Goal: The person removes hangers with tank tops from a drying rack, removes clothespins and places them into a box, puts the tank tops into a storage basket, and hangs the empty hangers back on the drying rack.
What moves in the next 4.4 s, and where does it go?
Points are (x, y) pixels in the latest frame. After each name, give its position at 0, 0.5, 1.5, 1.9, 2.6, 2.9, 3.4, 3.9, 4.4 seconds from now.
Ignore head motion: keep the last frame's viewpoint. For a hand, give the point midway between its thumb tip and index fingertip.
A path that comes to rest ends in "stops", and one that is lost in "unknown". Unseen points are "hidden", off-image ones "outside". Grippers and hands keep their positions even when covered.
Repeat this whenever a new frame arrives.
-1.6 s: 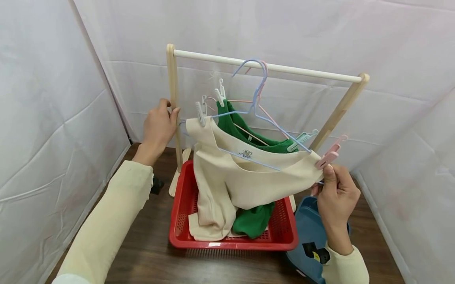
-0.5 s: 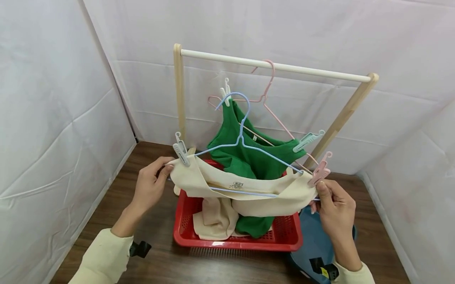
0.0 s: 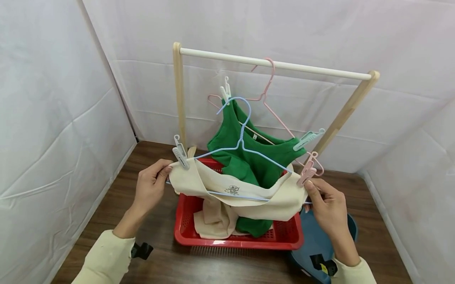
blue hanger: (240, 165) (235, 165) (229, 180) (232, 190) (230, 184) stops
cream tank top: (231, 200) (228, 201) (229, 208) stops
pink clothespin: (309, 170) (303, 166) (288, 177) (290, 194) (286, 182) (286, 181) (287, 186) (289, 187) (300, 187)
light gray clothespin: (181, 153) (176, 158) (174, 177) (176, 183) stops
left hand: (177, 166) (174, 171) (170, 191) (171, 195) stops
right hand: (304, 183) (301, 179) (299, 187) (295, 183) (287, 177) (288, 176) (290, 181) (293, 179) (306, 181)

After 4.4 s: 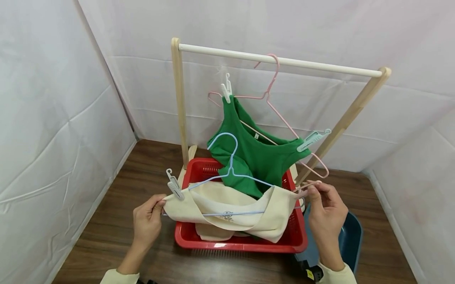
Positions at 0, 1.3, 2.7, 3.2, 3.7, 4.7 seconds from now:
blue hanger: (231, 187) (235, 188) (235, 190) (236, 190) (237, 189) (240, 191)
pink clothespin: (304, 190) (330, 204) (324, 228) (321, 230) (315, 230) (315, 230)
light gray clothespin: (174, 185) (178, 185) (178, 186) (178, 187) (179, 186) (183, 187)
right hand: (311, 184) (331, 193) (320, 213) (323, 212) (327, 204) (307, 184)

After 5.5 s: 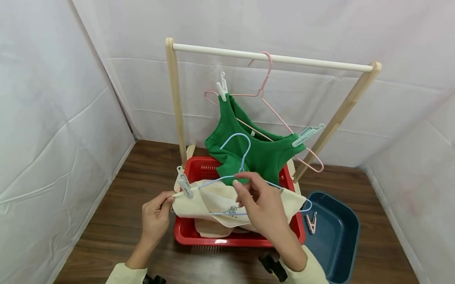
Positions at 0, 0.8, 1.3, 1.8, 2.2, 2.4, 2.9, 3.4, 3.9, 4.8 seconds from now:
blue hanger: (238, 186) (245, 189) (246, 189) (248, 191) (247, 191) (248, 191) (248, 192) (249, 192) (248, 193) (247, 189)
cream tank top: (227, 210) (246, 211) (243, 211) (242, 211) (243, 211) (243, 211) (243, 211) (242, 212) (243, 212) (224, 212)
light gray clothespin: (184, 183) (187, 183) (188, 181) (189, 183) (190, 185) (190, 185) (190, 188) (190, 188) (193, 181) (214, 186)
right hand: (236, 180) (199, 181) (191, 184) (187, 182) (186, 184) (186, 185) (186, 188) (184, 188) (189, 183) (210, 189)

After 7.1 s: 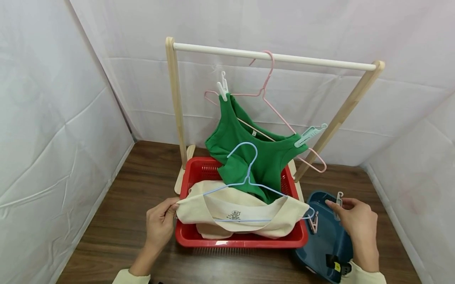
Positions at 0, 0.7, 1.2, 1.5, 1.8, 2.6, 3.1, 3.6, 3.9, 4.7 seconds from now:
blue hanger: (247, 195) (247, 195) (247, 194) (247, 195) (246, 195) (236, 186) (222, 183) (213, 183) (211, 182) (216, 174)
cream tank top: (238, 211) (239, 212) (239, 211) (238, 211) (237, 211) (232, 210) (231, 207) (230, 206) (229, 206) (228, 209)
light gray clothespin: (338, 204) (328, 223) (328, 223) hidden hidden hidden hidden hidden hidden hidden
left hand: (185, 201) (185, 201) (184, 201) (185, 202) (183, 202) (174, 196) (163, 198) (155, 199) (152, 199) (162, 196)
right hand: (334, 199) (336, 203) (325, 189) (311, 191) (302, 191) (288, 187) (304, 183) (309, 182) (310, 183) (294, 187)

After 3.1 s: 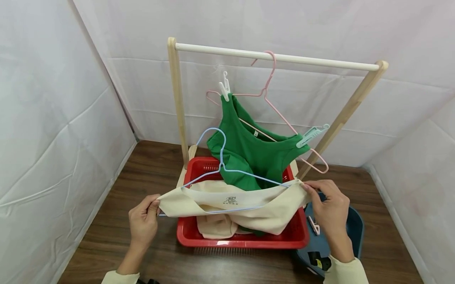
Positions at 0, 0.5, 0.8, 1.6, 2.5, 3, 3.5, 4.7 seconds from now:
blue hanger: (223, 183) (214, 183) (212, 182) (218, 174) (228, 176) (231, 181) (234, 183) (240, 184)
left hand: (165, 197) (157, 199) (154, 198) (163, 195) (171, 196) (172, 196) (174, 196) (177, 194)
right hand: (305, 183) (311, 182) (312, 184) (296, 188) (304, 186) (304, 188) (302, 190) (307, 192)

